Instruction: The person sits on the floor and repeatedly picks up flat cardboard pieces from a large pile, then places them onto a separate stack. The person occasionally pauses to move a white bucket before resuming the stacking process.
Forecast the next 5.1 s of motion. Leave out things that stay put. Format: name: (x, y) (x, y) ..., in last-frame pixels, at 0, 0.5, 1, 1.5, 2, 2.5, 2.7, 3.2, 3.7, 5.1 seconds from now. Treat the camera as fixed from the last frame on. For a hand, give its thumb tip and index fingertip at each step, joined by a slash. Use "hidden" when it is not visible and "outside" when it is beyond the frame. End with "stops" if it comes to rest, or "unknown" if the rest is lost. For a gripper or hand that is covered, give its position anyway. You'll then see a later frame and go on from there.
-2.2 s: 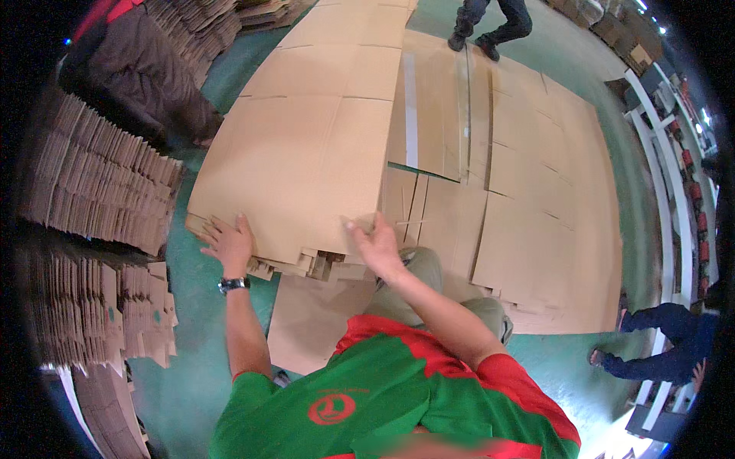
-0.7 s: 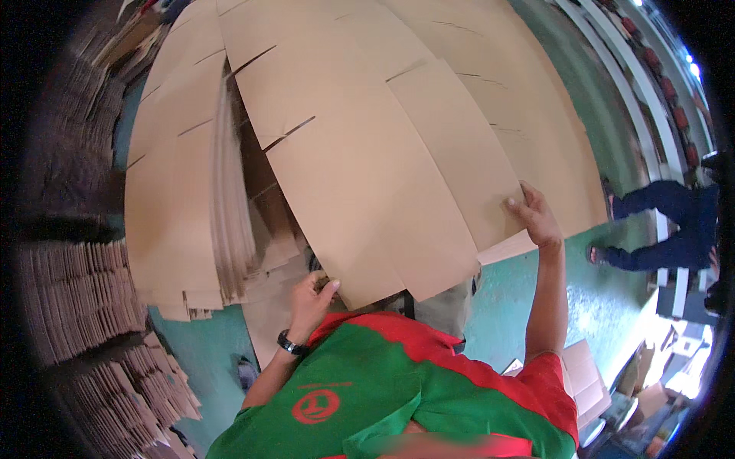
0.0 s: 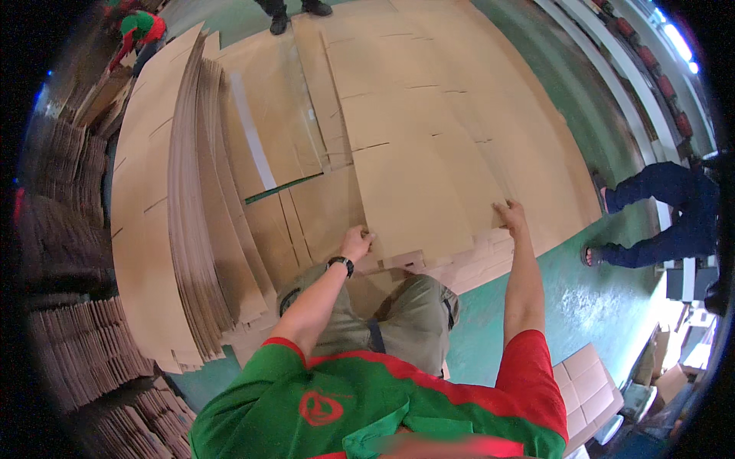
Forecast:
flat slotted cardboard sheet: (145, 184) (145, 184) (152, 267) (165, 230) (221, 219) (240, 212) (239, 212) (276, 199) (408, 165) (412, 147)
left hand: (373, 236)/(370, 236) (299, 300)/(289, 286) (208, 358)/(197, 352) (192, 372)/(195, 363) (233, 370)/(241, 361) (242, 366)/(241, 357) (243, 365)/(243, 355) (264, 347)/(265, 336) (327, 265)/(330, 264) (398, 254)/(392, 246)
right hand: (494, 203)/(501, 201) (400, 245)/(404, 231) (196, 325)/(205, 318) (228, 279)/(234, 276) (372, 258)/(367, 258) (398, 270)/(393, 269) (397, 271)/(392, 270) (429, 267)/(423, 266) (481, 259)/(483, 250) (505, 378)/(506, 374)

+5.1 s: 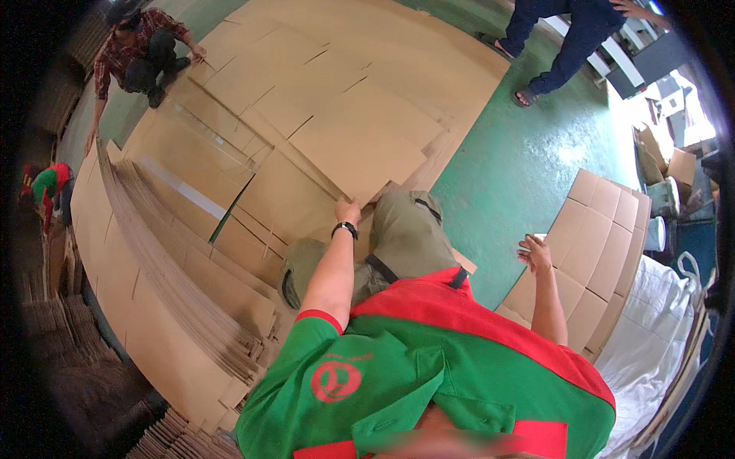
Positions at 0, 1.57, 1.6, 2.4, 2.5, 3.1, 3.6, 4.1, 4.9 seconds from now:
flat slotted cardboard sheet: (312, 112) (318, 91) stops
left hand: (356, 197)/(349, 196) (219, 332)/(191, 315) (221, 333)/(192, 315) (432, 251)/(398, 229) (352, 238)/(319, 222) (553, 84)/(531, 78) (645, 85)/(640, 83) (650, 120)/(644, 117) (655, 149)/(651, 147)
right hand: (526, 235)/(524, 233) (463, 342)/(479, 297) (462, 346)/(477, 301) (597, 303)/(591, 296) (605, 307)/(601, 302) (657, 228)/(651, 234) (642, 210)/(637, 220) (664, 182)/(661, 187) (638, 215)/(636, 227)

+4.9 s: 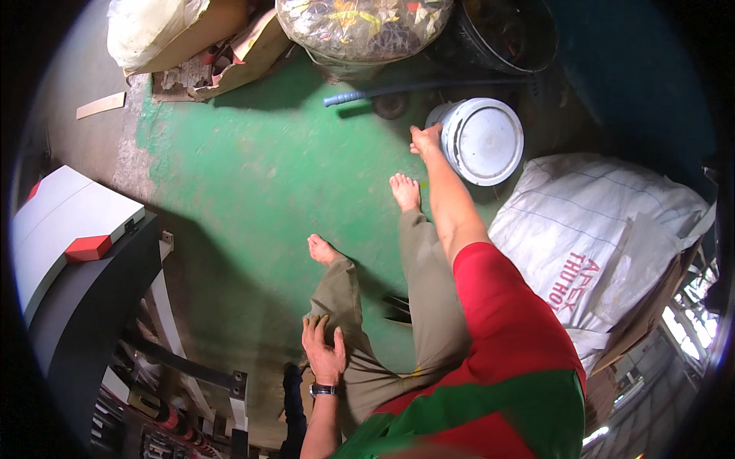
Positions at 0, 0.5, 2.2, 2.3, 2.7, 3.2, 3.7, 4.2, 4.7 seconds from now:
white lidded bucket: (480, 140) (480, 140) hidden hidden hidden (393, 423) (387, 417) (377, 398) (362, 365)
left hand: (339, 330)/(325, 318) (350, 342)/(340, 333) (439, 390)/(436, 365) (441, 391)/(435, 369) (466, 388)/(459, 373) (487, 397)/(490, 384) (499, 381)/(500, 375) (477, 412)/(479, 404) (458, 417)/(460, 409)
right hand: (412, 129)/(433, 128) (476, 155)/(481, 159) outside outside outside (355, 425)/(351, 422) (379, 403)/(374, 399) (380, 390)/(378, 383) (367, 359)/(368, 352)

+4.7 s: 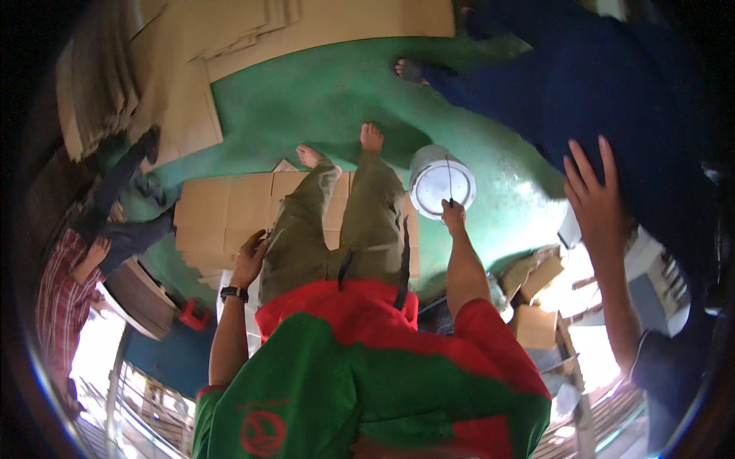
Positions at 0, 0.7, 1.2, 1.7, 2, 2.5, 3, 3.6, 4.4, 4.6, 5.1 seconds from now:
white lidded bucket: (441, 185) (394, 207) (415, 182) (424, 174) (417, 175) (390, 164) (266, 120) (174, 137) (194, 127) (181, 121) (181, 121)
left hand: (265, 242)/(261, 232) (287, 280)/(281, 269) (308, 280)/(296, 264) (298, 278)/(285, 263) (296, 276)/(281, 261) (257, 257)/(245, 241) (202, 235)/(197, 222) (174, 248)/(172, 241) (141, 176)/(138, 168) (139, 175)/(137, 169) (136, 132)/(136, 127)
right hand: (442, 200)/(444, 208) (593, 219)/(587, 194) (445, 180)/(448, 188) (451, 187)/(451, 187) (439, 191)/(440, 196) (408, 175)/(413, 181) (307, 149)/(321, 145) (197, 151)/(205, 141) (216, 158)/(221, 152) (210, 114)/(213, 106) (204, 88)/(210, 82)

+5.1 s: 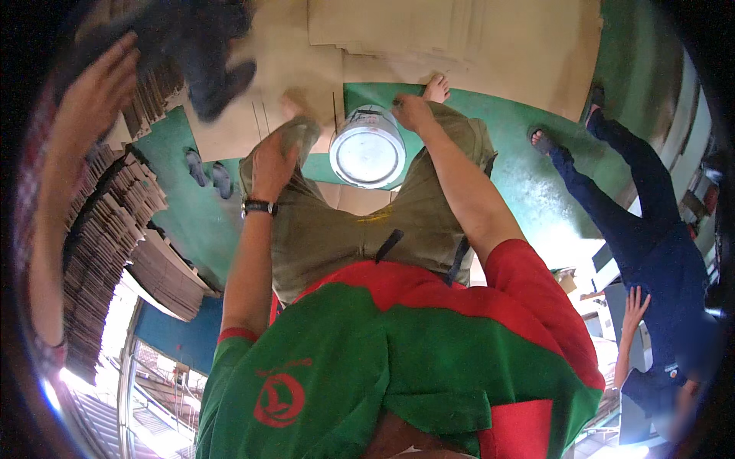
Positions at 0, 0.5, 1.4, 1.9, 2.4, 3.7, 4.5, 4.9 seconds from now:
flat slotted cardboard sheet: (102, 104) (102, 104) (102, 104) (102, 104) (102, 104) (102, 104) (89, 93) (108, 130)
white lidded bucket: (367, 150) (367, 150) (367, 150) (367, 150) (363, 128) hidden hidden hidden
left hand: (298, 144)/(285, 132) (342, 76)/(336, 65) (350, 50)/(335, 49) (301, 48)/(293, 30) (308, 152)/(306, 148) (164, 122)/(169, 120) (119, 125)/(116, 123) (120, 125)/(119, 123)
right hand: (393, 111)/(395, 103) (375, 73)/(381, 63) (367, 59)/(375, 49) (364, 58)/(367, 45) (369, 131)/(372, 122) (366, 70)/(367, 54) (378, 59)/(381, 46) (382, 65)/(385, 51)

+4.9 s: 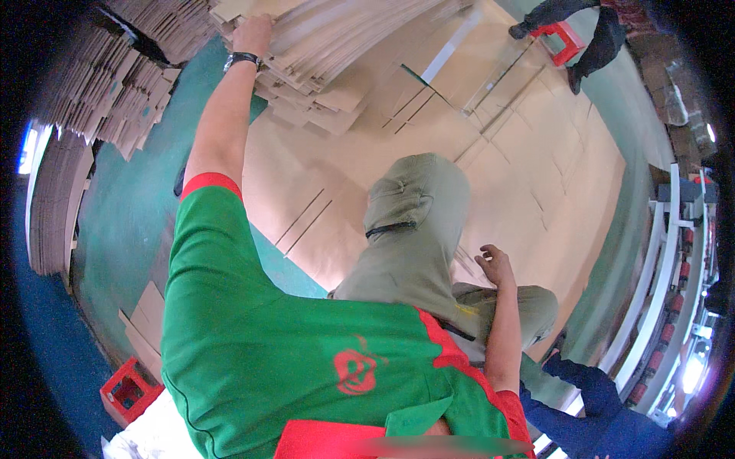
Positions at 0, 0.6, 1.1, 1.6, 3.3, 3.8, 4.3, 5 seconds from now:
flat slotted cardboard sheet: (258, 6) outside outside (492, 59) (501, 440) (412, 445) (350, 429) (397, 443)
left hand: (269, 21)/(266, 21) (282, 15)/(282, 17) (462, 74)/(467, 69) (446, 92)/(428, 66) (567, 326)/(560, 316) (584, 242)/(582, 237) (541, 134)/(526, 124) (342, 98)/(342, 94)
right hand: (477, 259)/(483, 249) (471, 257)/(478, 248) (510, 179)/(491, 161) (527, 165)/(517, 152) outside outside (304, 449)/(296, 446) (380, 424)/(387, 427)

